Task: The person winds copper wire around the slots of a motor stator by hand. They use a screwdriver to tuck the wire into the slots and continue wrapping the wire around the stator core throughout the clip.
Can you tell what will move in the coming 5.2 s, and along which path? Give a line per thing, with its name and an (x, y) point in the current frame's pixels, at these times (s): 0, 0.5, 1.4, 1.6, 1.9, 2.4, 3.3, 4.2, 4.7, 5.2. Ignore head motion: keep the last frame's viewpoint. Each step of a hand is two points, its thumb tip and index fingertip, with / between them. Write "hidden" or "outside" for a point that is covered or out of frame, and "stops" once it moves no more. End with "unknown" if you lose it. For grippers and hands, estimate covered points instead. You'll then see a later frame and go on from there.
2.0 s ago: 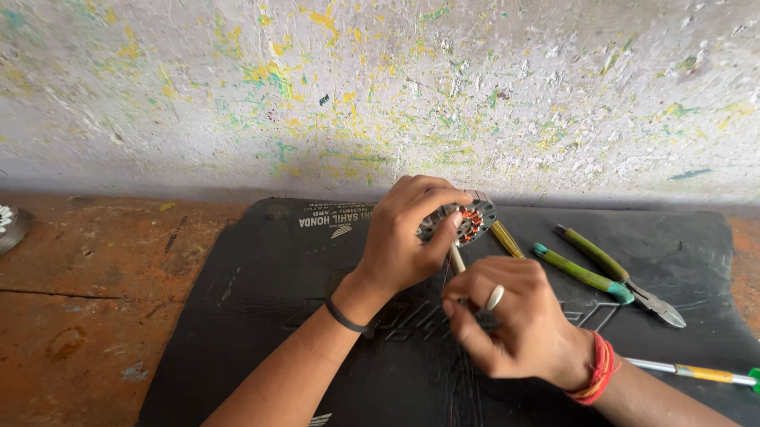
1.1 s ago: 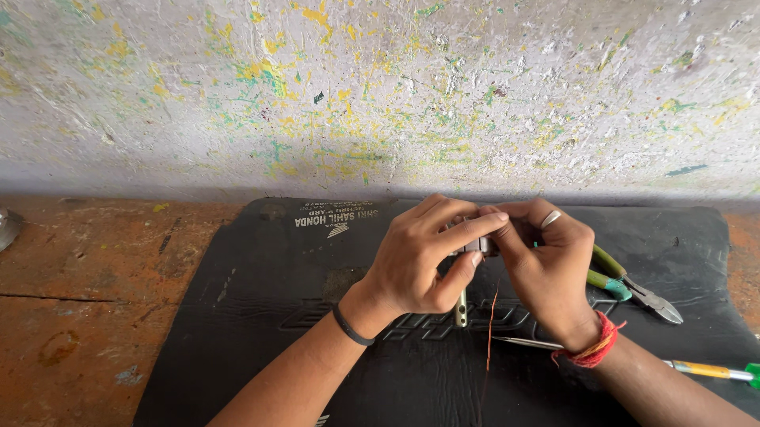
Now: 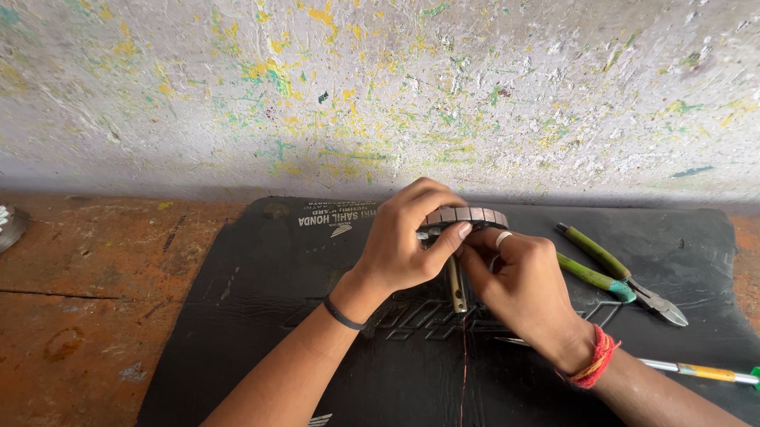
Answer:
round motor stator with shaft: (461, 224) (453, 214) (444, 208) (444, 213) (445, 209) (442, 205) (447, 207) (459, 215) (439, 233) (422, 222)
thin copper wire: (464, 344) (482, 343) (450, 343) (447, 347) (449, 331) (448, 308) (449, 310) (458, 340) (410, 317) (406, 309)
small yellow-handled screwdriver: (538, 263) (538, 263) (538, 263) (538, 263) (526, 232) (513, 197) (499, 234) (542, 190) (541, 194) (489, 160)
left hand: (465, 227)/(460, 206) (450, 208)/(455, 176) (447, 203)/(440, 178) (443, 204)/(437, 178) (441, 203)/(440, 177) (436, 202)/(438, 175) (439, 204)/(447, 178) (444, 203)/(462, 175) (439, 199)/(451, 181) (409, 180)/(434, 172)
right hand: (466, 249)/(465, 240) (472, 245)/(464, 239) (484, 240)/(497, 254) (501, 228)/(526, 242) (498, 233)/(509, 233) (494, 222)/(497, 198) (479, 247)/(488, 227) (522, 192)/(514, 185) (512, 194)/(500, 197) (464, 173)/(482, 157)

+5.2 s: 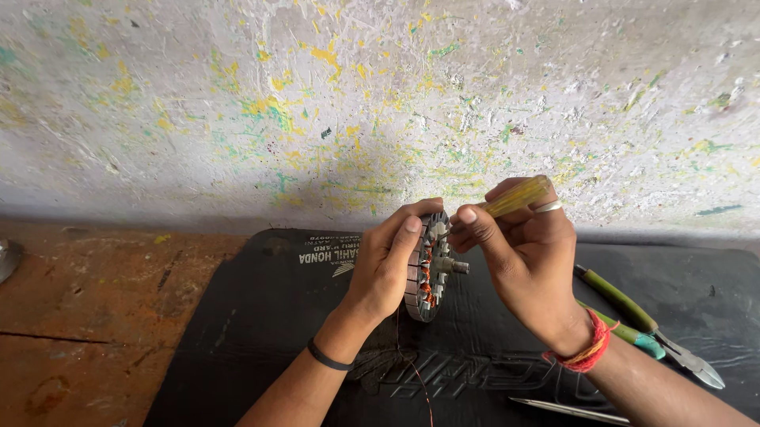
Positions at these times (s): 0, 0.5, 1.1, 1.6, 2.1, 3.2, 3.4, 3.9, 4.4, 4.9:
round motor stator with shaft: (427, 266) (430, 266) (429, 269) (449, 264) (457, 245) stops
thin copper wire: (411, 363) (413, 363) (408, 365) (426, 322) (470, 373) (502, 335) (497, 328) (490, 332) (476, 353) (476, 354)
small yellow-handled screwdriver: (499, 205) (505, 220) (521, 348) stops
left hand: (413, 221)/(440, 211) (416, 219)/(440, 208) (435, 236)/(422, 214) (431, 229)/(434, 210) (443, 227)/(443, 211) (441, 236)/(448, 213) (441, 238)/(446, 212) (451, 247)/(461, 217) (455, 243)/(458, 214) (457, 244)/(462, 218)
right hand: (472, 213)/(490, 196) (477, 218)/(482, 222) (493, 285)/(511, 247) (486, 287)/(474, 262) (462, 283)/(472, 272) (499, 279)/(486, 269) (484, 249)/(479, 251) (476, 228)/(482, 227) (472, 243)/(475, 234) (472, 251)/(491, 247)

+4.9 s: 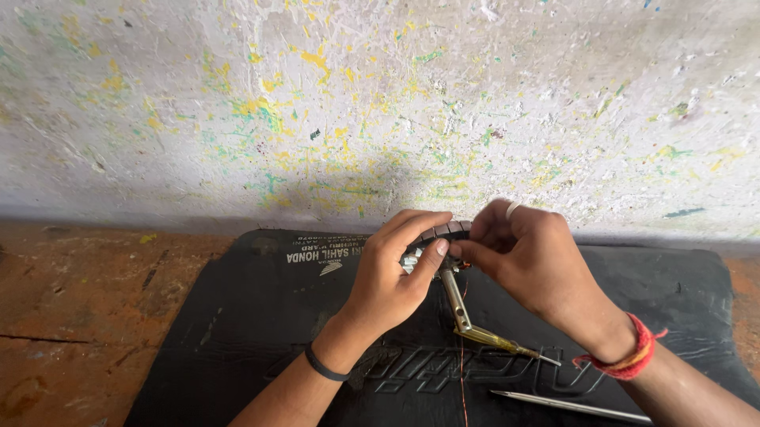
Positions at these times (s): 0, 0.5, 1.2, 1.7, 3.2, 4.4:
thin copper wire: (462, 350) (472, 358) (471, 365) (475, 365) hidden hidden
left hand: (444, 242)/(449, 215) (454, 251)/(452, 226) (428, 235)/(430, 205) (435, 240)/(437, 206) (440, 238)/(434, 204) (442, 246)/(444, 217)
right hand: (459, 249)/(477, 246) (461, 263)/(472, 258) (458, 266)/(449, 255) (459, 254)/(459, 249) (383, 379)/(384, 324) (449, 277)/(469, 293)

